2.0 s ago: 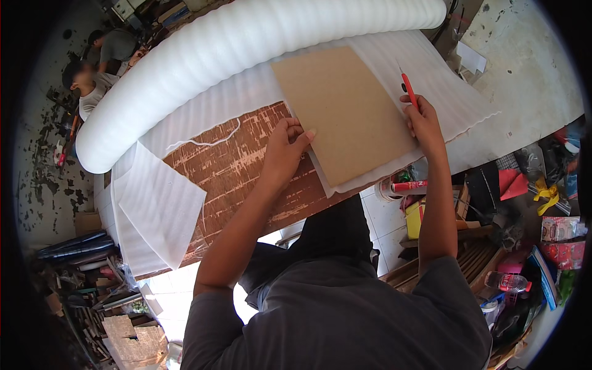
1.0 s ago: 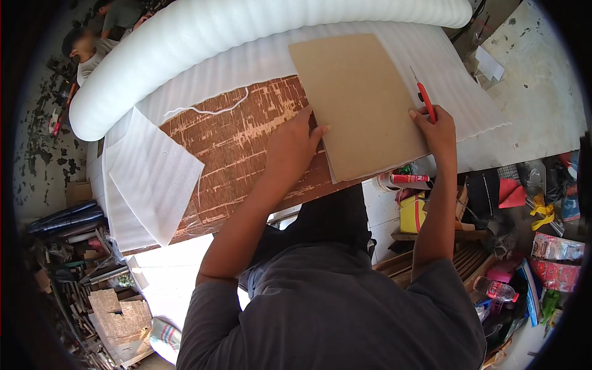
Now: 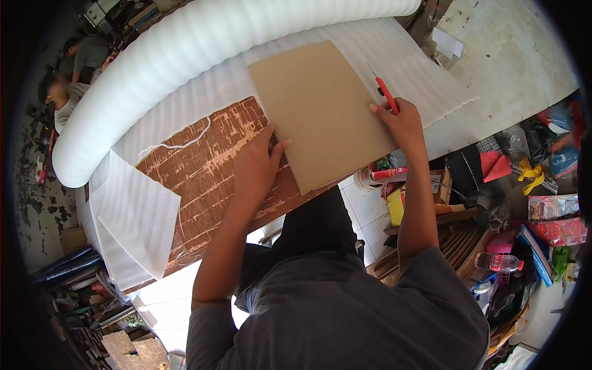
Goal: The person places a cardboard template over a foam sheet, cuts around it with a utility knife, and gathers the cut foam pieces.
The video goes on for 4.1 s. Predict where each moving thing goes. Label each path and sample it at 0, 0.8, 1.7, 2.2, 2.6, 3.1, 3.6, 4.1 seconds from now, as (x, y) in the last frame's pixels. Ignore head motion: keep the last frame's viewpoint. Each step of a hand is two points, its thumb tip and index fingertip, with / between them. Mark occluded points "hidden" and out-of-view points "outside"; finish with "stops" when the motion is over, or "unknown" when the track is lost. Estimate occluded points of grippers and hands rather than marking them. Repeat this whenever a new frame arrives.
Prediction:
brown cardboard template: (321, 113) (327, 113) (339, 117) (337, 115) (336, 117) (338, 120) (341, 119) (364, 105)
red utility knife: (385, 92) (388, 84) (357, 138) (424, 102) (428, 92) (437, 94) (434, 96) (459, 107)
left hand: (286, 143)/(271, 126) (289, 140)/(273, 125) (290, 142)/(269, 123) (289, 145)/(267, 124) (287, 150)/(268, 128) (297, 166)/(280, 140) (292, 162)/(277, 139) (307, 160)/(295, 136)
right hand: (372, 107)/(386, 111) (370, 106)/(389, 109) (343, 158)/(357, 165) (410, 116)/(415, 125) (418, 107)/(426, 113) (421, 111)/(432, 116) (418, 111)/(432, 117) (427, 104)/(442, 113)

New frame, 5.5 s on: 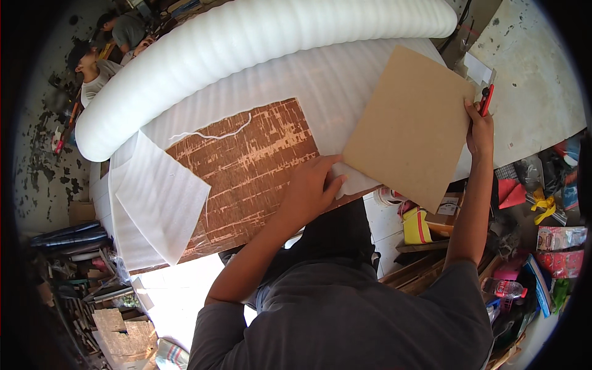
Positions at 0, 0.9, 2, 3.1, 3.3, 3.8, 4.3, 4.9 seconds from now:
brown cardboard template: (411, 125) (361, 124) (354, 123) (359, 124) (359, 123) (380, 111) (383, 106) (376, 126)
red utility knife: (487, 97) (403, 54) (410, 72) (420, 83) (421, 81) (451, 86) (456, 129) (448, 143)
left hand: (344, 178)/(340, 156) (332, 184)/(327, 162) (332, 187)/(321, 149) (334, 191)/(329, 165) (333, 190)/(329, 164) (337, 185)/(325, 151) (337, 184)/(321, 149) (343, 186)/(327, 152)
right hand: (468, 100)/(475, 109) (392, 72)/(400, 73) (395, 92)/(404, 91) (402, 99)/(412, 99) (401, 98)/(410, 95) (426, 92)/(436, 101) (429, 123)/(440, 134) (417, 151)/(434, 156)

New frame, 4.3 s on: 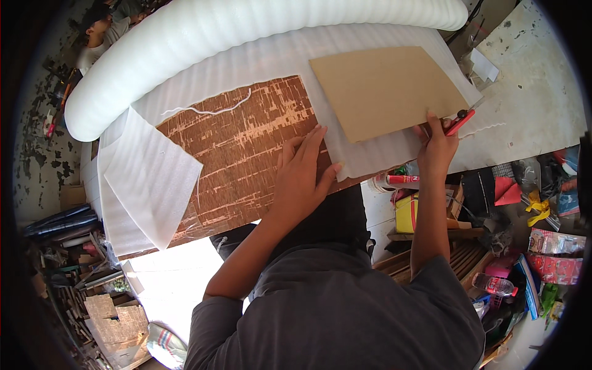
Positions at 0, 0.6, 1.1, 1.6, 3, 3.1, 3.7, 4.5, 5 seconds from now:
brown cardboard template: (388, 91) (380, 110) (379, 117) stops
red utility knife: (462, 121) (453, 135) (448, 138) (446, 137) (442, 149) (442, 149) (445, 150) (446, 147) (442, 150)
left hand: (339, 167)/(323, 129) (344, 170)/(330, 133) (337, 170)/(330, 138) (336, 168)/(328, 137) (329, 168)/(326, 139) (329, 167)/(325, 138) (336, 141)/(321, 108) (335, 141)/(320, 109) (351, 127)/(352, 98)
right hand: (435, 112)/(446, 125) (421, 139)/(438, 146) (420, 145)/(435, 152) (418, 146)/(434, 153) (415, 147)/(429, 163) (415, 147)/(428, 163) (418, 147)/(430, 160) (421, 145)/(432, 161) (415, 146)/(428, 161)

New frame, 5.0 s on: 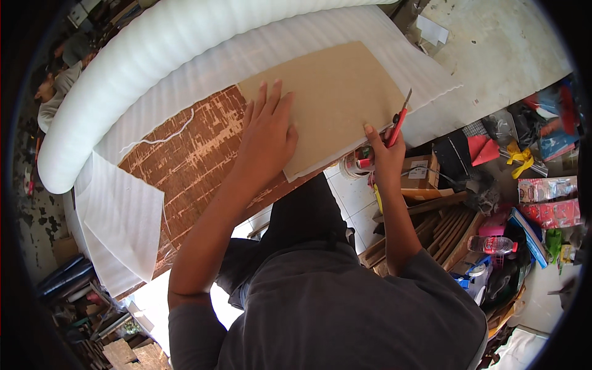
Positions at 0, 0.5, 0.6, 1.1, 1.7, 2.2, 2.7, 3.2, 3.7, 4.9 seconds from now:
red utility knife: (399, 123) (400, 126) (400, 127) (358, 31) (267, 59) (269, 60) (264, 63) (310, 46) (365, 34) (381, 50)
left hand: (295, 123)/(291, 94) (353, 98)/(347, 75) (354, 101)/(347, 76) (357, 102)/(350, 74) stops
right hand: (369, 126)/(387, 137) (368, 127)/(386, 140) (370, 127)/(388, 141) (362, 35)/(358, 35) (279, 59)/(280, 55) (282, 61)/(283, 54) (279, 65)/(280, 54) (325, 47)/(324, 40) (379, 35)/(374, 31) (384, 58)/(379, 45)

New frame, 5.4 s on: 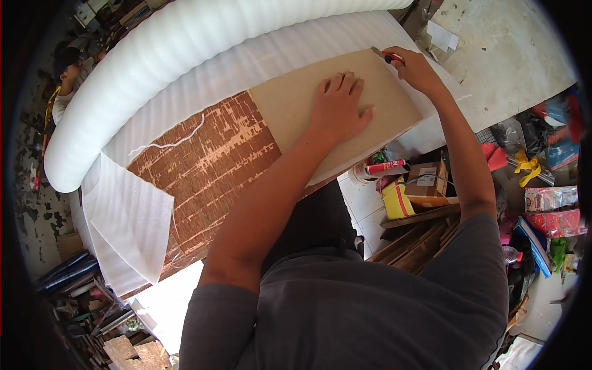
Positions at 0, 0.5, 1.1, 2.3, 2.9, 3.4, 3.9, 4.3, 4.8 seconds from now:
red utility knife: (390, 56) (414, 87) (404, 73) (435, 124) (440, 134) (458, 142) (349, 177) (332, 178) (344, 169)
right hand: (394, 63)/(387, 53) (418, 96)/(410, 81) (409, 82)/(402, 68) (443, 135)/(435, 116) (447, 144)/(440, 126) (462, 158)/(458, 138) (373, 178)/(350, 168) (359, 178)/(333, 169) (375, 167)/(350, 158)

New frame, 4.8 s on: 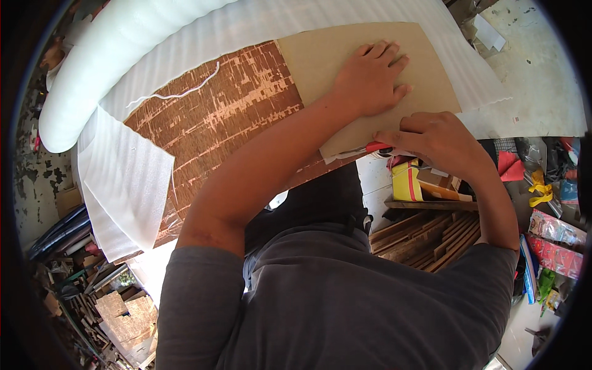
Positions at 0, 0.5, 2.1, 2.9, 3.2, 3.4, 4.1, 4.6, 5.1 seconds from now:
red utility knife: (375, 146) (422, 128) (480, 108) (483, 129) (432, 146) (428, 144) (399, 216) (395, 217) (477, 142)
thin white foam strip: hidden (393, 139) (393, 139) (393, 139) (380, 144) (376, 145) (351, 199) (335, 222) (337, 217)
left hand: (408, 87)/(406, 56) (408, 86)/(406, 56) (403, 86)/(403, 55) (407, 86)/(406, 56) (405, 86)/(404, 55) (405, 86)/(404, 56) (407, 86)/(406, 55) (405, 85)/(403, 55) (383, 52)/(389, 40)
right hand: (407, 151)/(383, 136) (444, 133)/(428, 118) (491, 113)/(485, 104) (472, 136)/(472, 121) (414, 146)/(419, 133) (414, 142)/(419, 128) (384, 236)/(381, 233) (381, 237)/(377, 231) (459, 139)/(447, 146)

